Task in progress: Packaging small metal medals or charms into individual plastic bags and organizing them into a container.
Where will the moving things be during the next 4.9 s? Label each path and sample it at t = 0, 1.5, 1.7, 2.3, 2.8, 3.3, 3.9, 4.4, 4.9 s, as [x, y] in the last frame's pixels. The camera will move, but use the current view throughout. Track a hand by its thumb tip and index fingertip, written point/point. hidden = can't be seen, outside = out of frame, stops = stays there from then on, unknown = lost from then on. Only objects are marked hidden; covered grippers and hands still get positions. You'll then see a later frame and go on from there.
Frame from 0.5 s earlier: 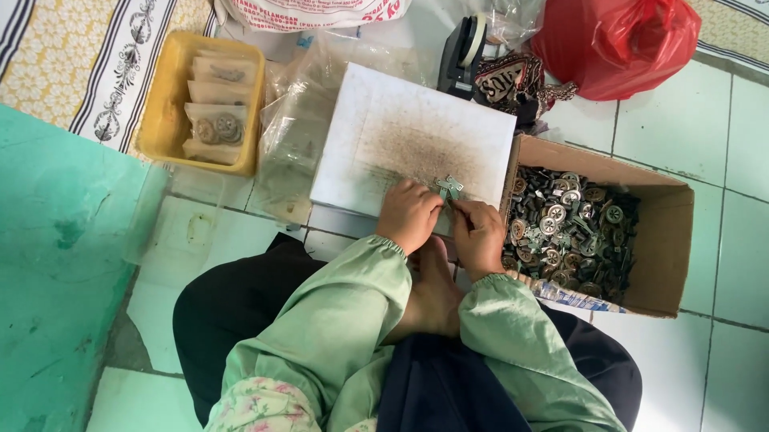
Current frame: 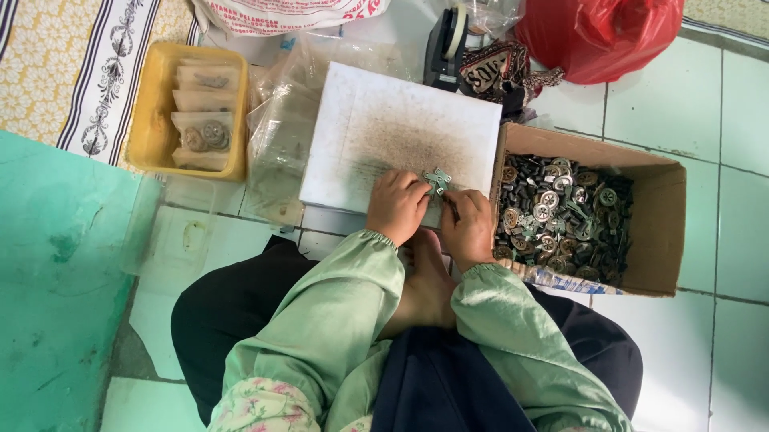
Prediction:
small flat metal piece: hidden hidden hidden hidden hidden hidden [544, 220] [549, 227] [486, 212]
small dark metal piece: hidden hidden hidden hidden hidden hidden [579, 212] [594, 231] [546, 241]
left hand: [425, 195]/[424, 191] [521, 227]/[528, 217] [516, 230]/[522, 219] [510, 220]/[515, 219] [525, 243]/[527, 231] [526, 239]/[528, 230] [532, 243]/[529, 238] [544, 240]/[542, 232] [482, 256]/[489, 250]
right hand: [447, 202]/[445, 193] [555, 228]/[549, 225] [555, 225]/[550, 225] [562, 222]/[554, 219] [563, 221]/[558, 217] [572, 219]/[563, 213] [588, 220]/[581, 214] [596, 239]/[595, 233] [555, 246]/[553, 239]

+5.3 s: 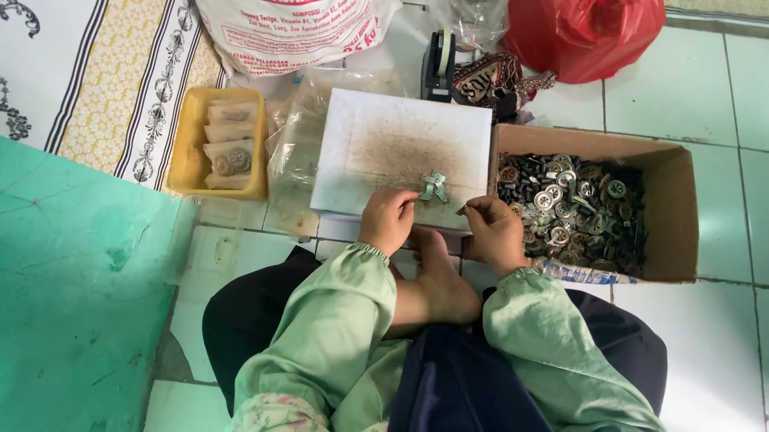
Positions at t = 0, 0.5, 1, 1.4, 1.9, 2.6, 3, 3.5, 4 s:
small flat metal piece: [424, 196] [415, 184] [414, 183] [417, 183] hidden hidden hidden hidden hidden
small dark metal piece: [461, 211] [425, 179] [425, 175] hidden hidden hidden hidden hidden hidden
shiny silver metal charm: hidden hidden hidden hidden hidden hidden hidden [524, 221] [544, 213]
left hand: [408, 202]/[415, 195] [409, 191]/[412, 183] [411, 191]/[410, 185] [431, 206]/[434, 205] [529, 245]/[529, 242] [510, 225]/[508, 224] [514, 226]/[509, 224] [515, 225]/[510, 224] [535, 227]/[534, 227]
right hand: [471, 209]/[471, 203] [430, 181]/[429, 175] [431, 178]/[428, 168] [468, 228]/[463, 217] [585, 231]/[583, 218] [563, 211]/[554, 208] [556, 204]/[554, 200] [544, 204]/[539, 205] [559, 204]/[555, 203]

